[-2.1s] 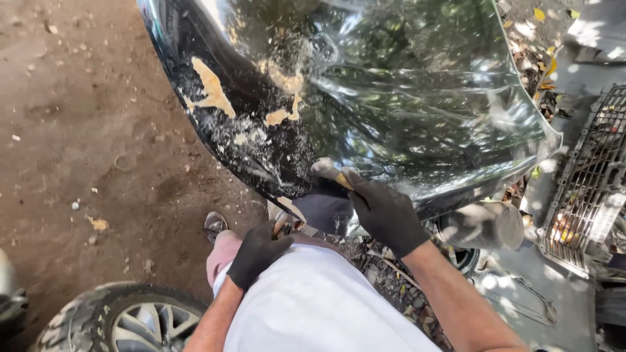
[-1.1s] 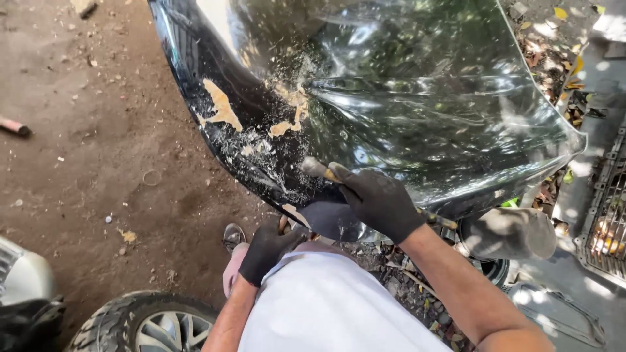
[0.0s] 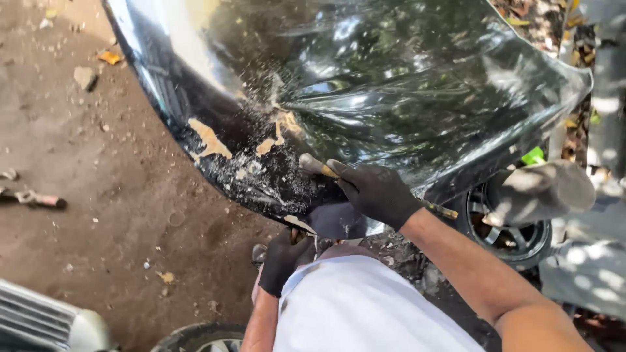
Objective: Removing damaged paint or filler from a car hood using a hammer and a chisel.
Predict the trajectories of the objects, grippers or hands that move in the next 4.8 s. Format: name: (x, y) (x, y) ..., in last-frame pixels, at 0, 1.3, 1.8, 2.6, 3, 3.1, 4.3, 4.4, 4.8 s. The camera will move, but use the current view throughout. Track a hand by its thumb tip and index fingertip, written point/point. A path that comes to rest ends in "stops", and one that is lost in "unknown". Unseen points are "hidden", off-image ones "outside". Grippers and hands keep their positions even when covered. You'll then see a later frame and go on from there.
hammer with yellow handle: (330, 172) (323, 173) (329, 165) (325, 166) (322, 160) (317, 165) (319, 156) (323, 148) (341, 162)
dark metal chisel tool: (294, 235) (291, 233) (291, 230) (289, 232) (286, 231) (285, 232) (284, 236) (280, 228) (275, 255)
left hand: (311, 239)/(306, 236) (306, 238)/(300, 242) (303, 233)/(302, 235) (303, 233)/(302, 237) (300, 236)/(297, 238) (299, 235)/(297, 237) (296, 233)/(296, 238) (289, 229)/(293, 229) (287, 234)/(291, 227)
right hand: (341, 185)/(331, 162) (335, 183)/(322, 162) (337, 175)/(328, 155) (336, 176)/(330, 159) (330, 172)/(321, 153) (328, 173)/(318, 154) (326, 167)/(320, 151) (328, 163)/(324, 146) (343, 171)/(342, 156)

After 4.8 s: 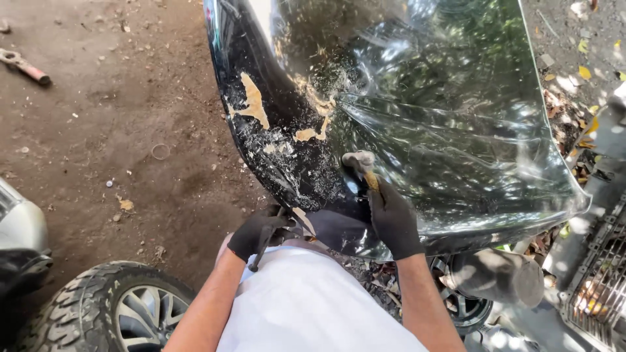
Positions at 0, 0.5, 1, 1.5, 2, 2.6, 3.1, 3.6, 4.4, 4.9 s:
hammer with yellow handle: (372, 181) (369, 182) (337, 182) (338, 168) (350, 153) (344, 165) (341, 167) (339, 150) (328, 170) (332, 165)
dark metal chisel tool: (266, 238) (278, 230) (284, 218) (287, 221) (286, 217) (293, 212) (291, 218) (289, 211) stops
left hand: (285, 223)/(291, 217) (287, 220)/(291, 222) (296, 224)/(294, 216) (299, 230)/(295, 228) (299, 228)/(294, 226) (301, 224)/(300, 221) (297, 222)/(297, 220) stops
right hand: (371, 190)/(375, 176) (367, 189)/(373, 176) (343, 199)/(343, 171) (349, 180)/(347, 155) (352, 171)/(349, 148) (349, 181)/(344, 160) (348, 179)/(341, 158) (350, 166)/(348, 146) (336, 181)/(329, 158) (339, 183)/(333, 162)

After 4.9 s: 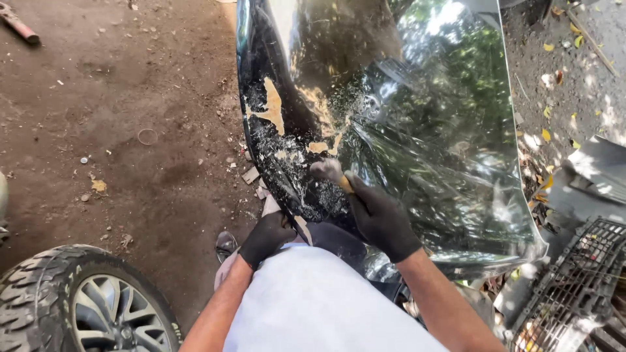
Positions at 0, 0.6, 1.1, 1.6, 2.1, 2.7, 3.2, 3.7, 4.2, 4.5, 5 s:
hammer with yellow handle: (346, 184) (379, 179) (383, 196) (375, 196) (356, 159) (353, 155) (349, 165) (344, 163) (341, 165) (340, 156) (347, 161)
dark metal chisel tool: (286, 221) (281, 223) (267, 229) (271, 222) (281, 217) hidden hidden hidden hidden hidden hidden
left hand: (292, 234)/(290, 227) (291, 233)/(288, 231) (276, 213)/(280, 216) (283, 232)/(284, 227) (293, 223)/(292, 220) (292, 225)/(290, 218) (298, 225)/(302, 217) (301, 220)/(300, 205) (293, 221)/(296, 217) (294, 225)/(295, 219) (293, 229)/(292, 226)
right hand: (350, 202)/(347, 181) (381, 192)/(386, 174) (382, 207)/(388, 193) (375, 208)/(378, 192) (362, 174)/(362, 150) (356, 174)/(355, 156) (355, 180)/(354, 161) (352, 179)/(350, 157) (348, 176)/(347, 154) (348, 168)/(346, 147) (352, 175)/(352, 154)

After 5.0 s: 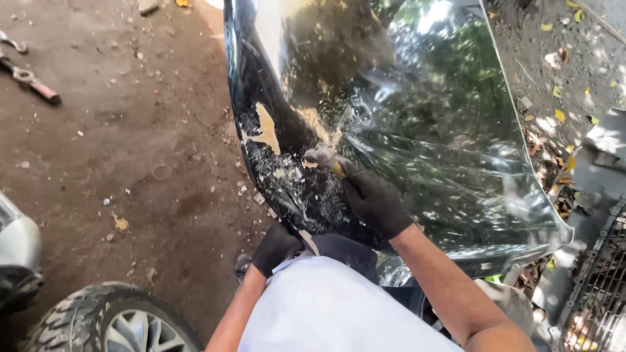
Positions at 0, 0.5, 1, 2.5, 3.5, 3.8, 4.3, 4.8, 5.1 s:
hammer with yellow handle: (338, 170) (346, 172) (362, 157) (394, 190) (398, 192) (397, 175) (364, 153) (366, 148) (363, 157)
dark metal chisel tool: hidden hidden (288, 244) (277, 229) (278, 225) (284, 228) hidden hidden hidden
left hand: (301, 242)/(299, 240) (303, 246)/(306, 239) (292, 224)/(293, 217) (283, 231)/(285, 230) (290, 228)/(286, 225) (296, 228)/(293, 224) (299, 235)/(299, 223) (299, 229)/(297, 224) (300, 237)/(300, 227)
right hand: (345, 183)/(343, 163) (348, 183)/(345, 166) (365, 166)/(364, 149) (390, 199)/(397, 182) (396, 198)/(404, 186) (398, 180)/(399, 169) (369, 158)/(365, 150) (373, 156)/(369, 148) (371, 164)/(367, 157)

